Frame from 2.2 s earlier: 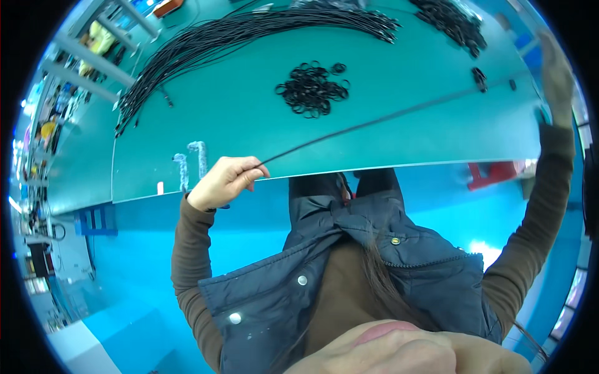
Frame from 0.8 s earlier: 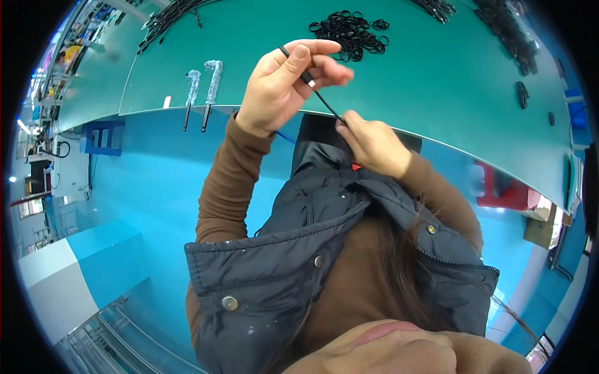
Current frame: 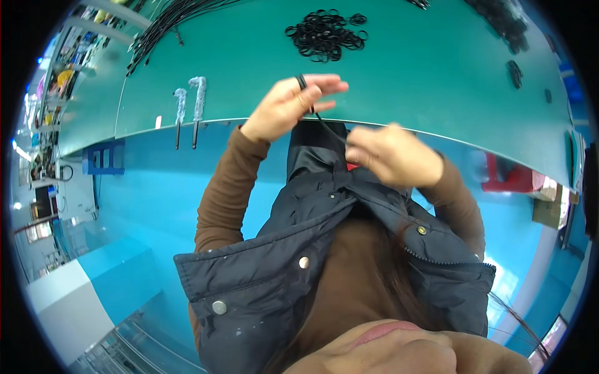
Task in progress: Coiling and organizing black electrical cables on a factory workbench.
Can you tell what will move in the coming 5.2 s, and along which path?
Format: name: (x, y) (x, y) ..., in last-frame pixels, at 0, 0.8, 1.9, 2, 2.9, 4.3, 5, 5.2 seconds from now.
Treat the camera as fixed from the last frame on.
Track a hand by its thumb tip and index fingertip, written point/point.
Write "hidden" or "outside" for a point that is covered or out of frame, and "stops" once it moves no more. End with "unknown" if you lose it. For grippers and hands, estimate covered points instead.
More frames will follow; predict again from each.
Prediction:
black cable: (318, 117) (345, 132) (293, 92) (291, 90) (295, 96) (333, 96) (346, 94) (348, 96)
left hand: (314, 83)/(335, 75) (350, 132)/(376, 121) (284, 70)/(298, 52) (282, 69)/(296, 49) (290, 79)/(313, 58) (347, 108)/(361, 101) (356, 118)/(367, 106) (354, 96)/(361, 83)
right hand: (354, 153)/(355, 153) (362, 102)/(363, 106) (365, 169)/(366, 166) (363, 167)/(364, 164) (361, 144)/(358, 138) (338, 73)/(316, 88) (328, 94)/(318, 97) (338, 78)/(330, 83)

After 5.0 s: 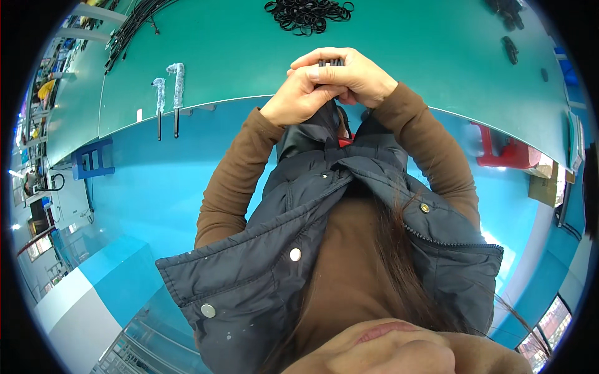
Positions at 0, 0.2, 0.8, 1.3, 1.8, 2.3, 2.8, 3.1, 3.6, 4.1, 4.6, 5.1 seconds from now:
black cable: (330, 65) (335, 66) (340, 65) (333, 56) (336, 63) (301, 55) (311, 8) (318, 14) (314, 33) (349, 55) (348, 40) (354, 50)
black rubber band: hidden hidden hidden hidden hidden (364, 6) (342, 33) (340, 53) (342, 69) (339, 74) (337, 57) (347, 59)
left hand: (343, 90)/(354, 77) (339, 67)/(346, 54) (344, 81)/(351, 74) (338, 81)/(345, 74) (332, 88)/(340, 85) (315, 78)/(320, 81) (323, 36)/(331, 45) (316, 34)/(328, 44) (319, 54)/(326, 65) (341, 76)/(342, 88) (337, 59)/(347, 68) (332, 64)/(342, 58)
right hand: (310, 66)/(300, 71) (321, 49)/(313, 56) (319, 51)/(306, 38) (330, 65)/(317, 40) (314, 76)/(296, 48) (351, 7)/(348, 1) (352, 32)/(349, 34) (353, 50)/(351, 55) (367, 87)/(346, 68) (352, 77)/(332, 59) (349, 37)/(332, 34) (347, 45)/(332, 39)

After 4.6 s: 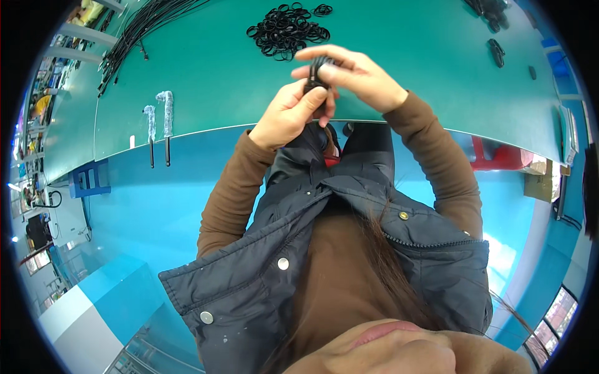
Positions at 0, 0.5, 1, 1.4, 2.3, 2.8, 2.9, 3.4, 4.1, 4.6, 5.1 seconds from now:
black cable: (319, 75) (328, 82) (322, 80) (325, 79) (491, 54) (485, 52) stops
black cable: hidden hidden hidden hidden hidden hidden hidden hidden outside outside (402, 6)
left hand: (316, 87)/(327, 95) (313, 90)/(324, 82) (324, 97)/(310, 78) (321, 97)/(312, 78) (245, 77)/(243, 67) (229, 12)/outside outside (232, 1)/outside (144, 13)/(142, 14) (149, 11)/(140, 3) outside
right hand: (327, 64)/(311, 60) (327, 70)/(312, 65) (323, 67)/(312, 64) (323, 70)/(315, 67) (472, 34)/(478, 36) outside outside outside unknown

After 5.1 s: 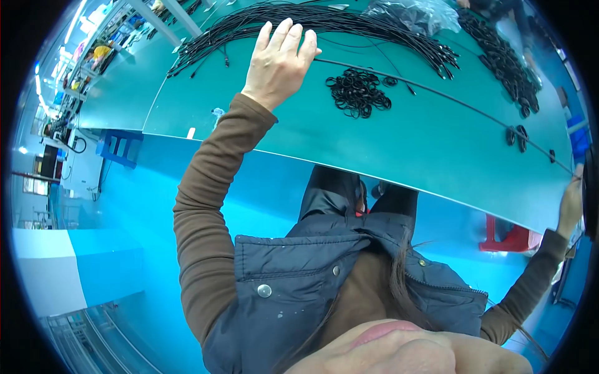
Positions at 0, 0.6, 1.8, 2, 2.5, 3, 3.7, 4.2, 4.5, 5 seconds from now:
black cable: (449, 97) (362, 163) (319, 157) (367, 129) (381, 100) (410, 113) (389, 76) (330, 157) (294, 146) (316, 170)
left hand: (316, 47)/(313, 31) (354, 144)/(358, 129) (292, 120)/(294, 91) (356, 136)/(367, 130) (382, 133)/(403, 150) (408, 103)/(413, 129) (346, 97)/(374, 123) (319, 164)/(355, 183) (273, 112)/(322, 115) (319, 157)/(353, 164)
right hand: (574, 172)/(580, 163) (373, 182)/(362, 175) (366, 172)/(362, 167) (393, 112)/(391, 109) (397, 108)/(392, 113) (407, 178)/(408, 176) (415, 123)/(406, 111) (354, 77)/(348, 78) (334, 181)/(331, 177) (338, 141)/(335, 141)

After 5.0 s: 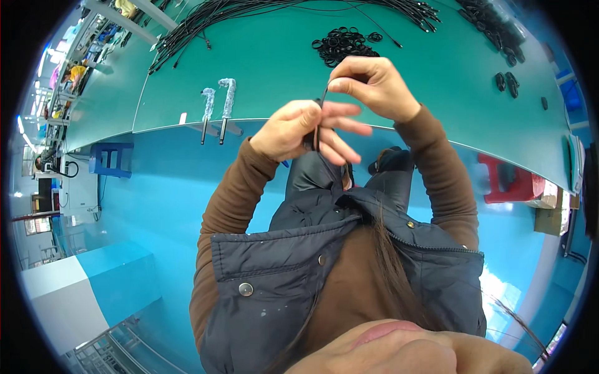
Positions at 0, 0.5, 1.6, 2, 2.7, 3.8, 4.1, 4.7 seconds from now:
black cable: (318, 117) (299, 103) (326, 127) (285, 98) (321, 115) (338, 108) (346, 107) (341, 121)
left hand: (319, 100)/(355, 107) (295, 78)/(331, 68) (329, 131)/(350, 117) (281, 78)/(297, 59) (335, 129)/(349, 119) (347, 127)/(358, 111) (332, 121)/(335, 105) (346, 146)/(354, 124)
right hand: (336, 87)/(333, 87) (337, 146)/(334, 144) (347, 102)/(343, 101) (354, 162)/(350, 157) (344, 103)/(317, 100) (328, 115)/(320, 107) (339, 97)/(333, 92) (333, 118)/(328, 104)

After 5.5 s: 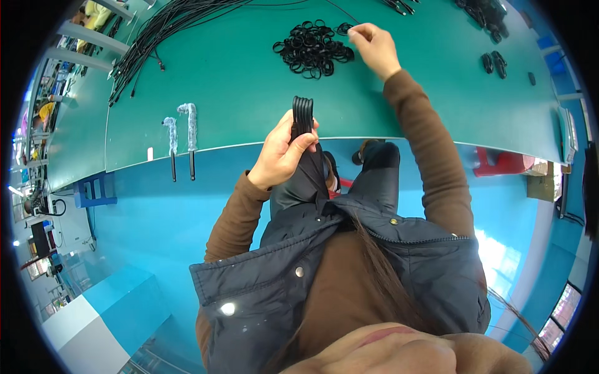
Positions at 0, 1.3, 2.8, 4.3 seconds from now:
black cable: (303, 120) (291, 25) (327, 102) (370, 103)
black rubber band: (346, 30) (323, 54) (325, 105) (370, 103)
left hand: (311, 139)/(317, 130) (310, 31)/(304, 36) (332, 121)/(335, 120) (365, 127)/(359, 109)
right hand: (343, 36)/(340, 34) (327, 52)/(328, 55) (337, 103)/(319, 90) (379, 98)/(365, 87)

